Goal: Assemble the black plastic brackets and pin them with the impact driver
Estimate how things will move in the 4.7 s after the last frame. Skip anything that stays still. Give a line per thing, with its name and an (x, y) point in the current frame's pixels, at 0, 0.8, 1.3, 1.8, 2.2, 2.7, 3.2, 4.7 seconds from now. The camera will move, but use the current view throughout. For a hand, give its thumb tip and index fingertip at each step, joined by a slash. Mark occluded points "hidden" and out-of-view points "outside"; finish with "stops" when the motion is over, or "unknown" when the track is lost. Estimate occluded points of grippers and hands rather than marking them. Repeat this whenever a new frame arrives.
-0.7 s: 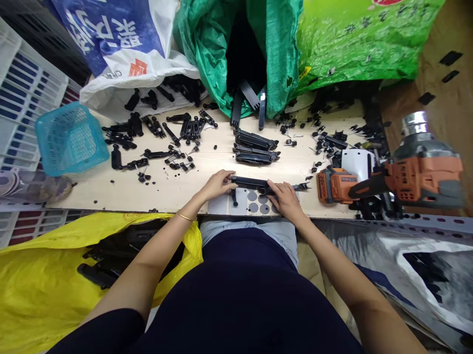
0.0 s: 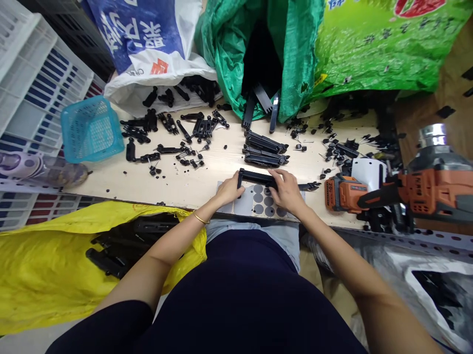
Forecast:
black folding bracket assembly: (256, 178) (245, 177) (244, 178) (250, 175) (273, 176) (264, 199) (271, 226) (260, 163)
black plastic bracket housing: (274, 115) (274, 115) (274, 115) (274, 115) (274, 115) (274, 115) (274, 115) (292, 136)
left hand: (241, 188)/(240, 171) (241, 186)/(237, 170) (240, 186)/(233, 168) (241, 193)/(253, 166) (249, 186)/(257, 166) (249, 202)/(263, 183) (275, 240)/(276, 208) (280, 175)/(283, 144)
right hand: (268, 187)/(265, 170) (251, 180)/(240, 167) (252, 179)/(238, 167) (255, 177)/(247, 166) (282, 183)/(283, 172) (274, 211)/(278, 207) (273, 244)/(281, 245) (300, 139)/(296, 144)

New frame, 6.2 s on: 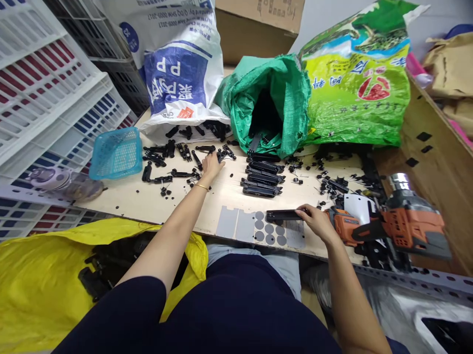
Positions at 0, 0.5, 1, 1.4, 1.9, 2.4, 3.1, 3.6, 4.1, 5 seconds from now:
black plastic bracket housing: (284, 215) (285, 225) (276, 216) (268, 216) (267, 217) (266, 215) (268, 216) (268, 216) (269, 217) (272, 213)
short black plastic link arm: hidden (224, 189) (250, 209) (253, 213) (255, 212) (256, 211) (259, 212) (260, 213) (262, 212) (264, 213)
left hand: (221, 162)/(216, 154) (221, 188)/(224, 181) (249, 212)/(252, 204) (255, 214)/(258, 207) (253, 213)/(255, 206) (259, 212)/(259, 207) (258, 212)/(259, 208) (258, 215)/(260, 211) (260, 211)/(261, 209) (267, 212)/(269, 208)
right hand: (296, 210)/(296, 213) (291, 211)/(295, 218) (270, 216)/(278, 209) (267, 223)/(273, 221) (267, 224)/(267, 211) (267, 222)/(266, 209) (266, 222)/(265, 208) (266, 222)/(264, 208) (268, 222)/(266, 207) (269, 224)/(269, 205)

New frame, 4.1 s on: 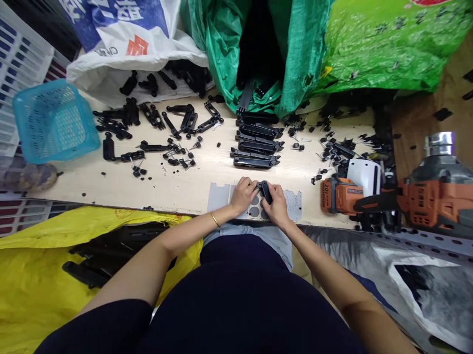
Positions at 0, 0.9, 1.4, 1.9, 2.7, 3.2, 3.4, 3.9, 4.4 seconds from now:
black plastic bracket housing: (266, 193) (267, 192) (261, 201) (261, 197) (263, 201) (260, 196) (263, 195) (263, 204) (266, 203)
short black plastic link arm: (258, 186) (260, 187) (250, 186) (250, 183) (260, 203) (267, 218) (268, 221) (271, 229) (274, 240)
long black forked arm: hidden hidden hidden hidden (310, 168) (328, 177) (310, 175) (295, 172) (305, 171)
left hand: (256, 185)/(257, 182) (263, 185)/(266, 181) (253, 185)/(257, 180) (252, 183)/(256, 178) (258, 198)/(265, 196) (266, 199)/(265, 194) (268, 205)/(268, 197) (275, 205)/(270, 208) (269, 212)/(266, 208)
right hand: (264, 197)/(262, 180) (266, 198)/(266, 177) (298, 151)/(296, 146) unknown

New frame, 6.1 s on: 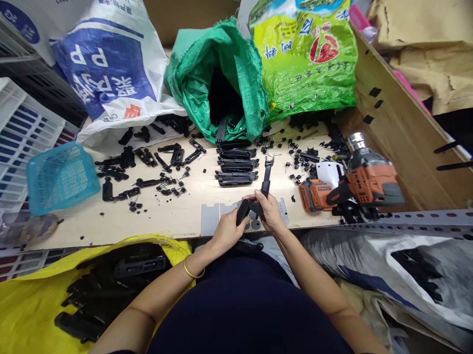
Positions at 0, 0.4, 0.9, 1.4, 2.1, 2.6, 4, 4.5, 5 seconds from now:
black plastic bracket housing: (243, 211) (241, 212) (240, 214) (241, 214) (245, 224) (251, 220) (246, 205) (239, 197) (238, 197)
short black plastic link arm: hidden (253, 244) hidden hidden hidden hidden (217, 205) (230, 216) (225, 208)
long black forked arm: (266, 178) (266, 184) (264, 184) (270, 187) (250, 199) (246, 186) (266, 184) (264, 196) (264, 196)
left hand: (247, 218)/(247, 213) (245, 219)/(245, 215) (244, 222)/(243, 219) (244, 221)/(244, 216) (247, 231)/(247, 227) (249, 229)/(251, 221) (242, 207)/(246, 198) (247, 204)/(256, 194) (180, 189)/(184, 184)
right hand: (255, 189)/(246, 198) (254, 190)/(244, 198) (249, 194)/(243, 202) (252, 191)/(246, 202) (247, 197)/(246, 209) (255, 192)/(253, 207) (248, 208)/(246, 199) (287, 165)/(286, 163) (276, 167)/(276, 167)

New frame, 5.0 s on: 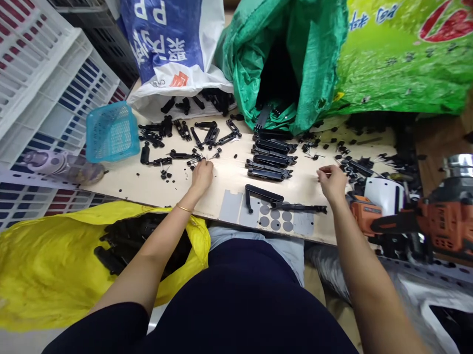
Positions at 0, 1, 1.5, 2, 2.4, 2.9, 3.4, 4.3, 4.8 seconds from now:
black plastic bracket housing: (265, 195) (265, 195) (265, 195) (266, 196) (274, 202) (275, 207) (264, 219) stops
short black plastic link arm: (248, 202) (248, 202) (248, 204) (250, 209) (266, 228) (264, 236) (262, 245) stops
long black forked arm: (303, 207) (303, 207) (318, 210) (317, 206) (331, 192) (340, 182) (343, 193) (342, 196) (346, 196)
left hand: (209, 172)/(214, 167) (246, 180)/(246, 176) (248, 189)/(249, 187) (253, 196)/(255, 190) (266, 209)/(266, 209) (281, 218)/(274, 217) (271, 194)/(280, 218) (272, 194)/(281, 206) (275, 193)/(284, 202)
right hand: (317, 173)/(317, 173) (291, 192)/(292, 193) (282, 197)/(282, 199) (283, 194)/(285, 196) (319, 196)/(299, 197) (308, 180)/(292, 194) (294, 187)/(280, 200) stops

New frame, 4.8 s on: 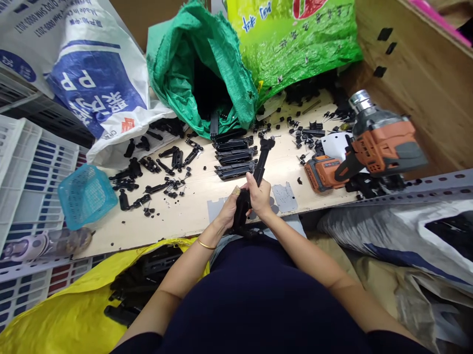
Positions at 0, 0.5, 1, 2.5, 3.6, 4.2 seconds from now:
black plastic bracket housing: (241, 208) (251, 187) (252, 217) (238, 175) stops
short black plastic link arm: (248, 234) (261, 212) hidden hidden hidden hidden
long black forked arm: (262, 161) (277, 150) (266, 216) hidden hidden hidden
black plastic bracket housing: hidden hidden hidden (237, 133) (246, 196) (246, 195)
short black plastic link arm: hidden hidden hidden (181, 152) (233, 198) (233, 197)
left hand: (238, 183)/(255, 188) (261, 212)/(250, 177) (236, 222)/(243, 208) (254, 183)/(252, 163) (241, 198)/(239, 193) (239, 196)/(239, 189)
right hand: (246, 171)/(243, 186) (266, 156)/(259, 169) (265, 222)/(277, 216) (242, 142)/(243, 142) (249, 201)/(243, 190) (248, 201)/(240, 189)

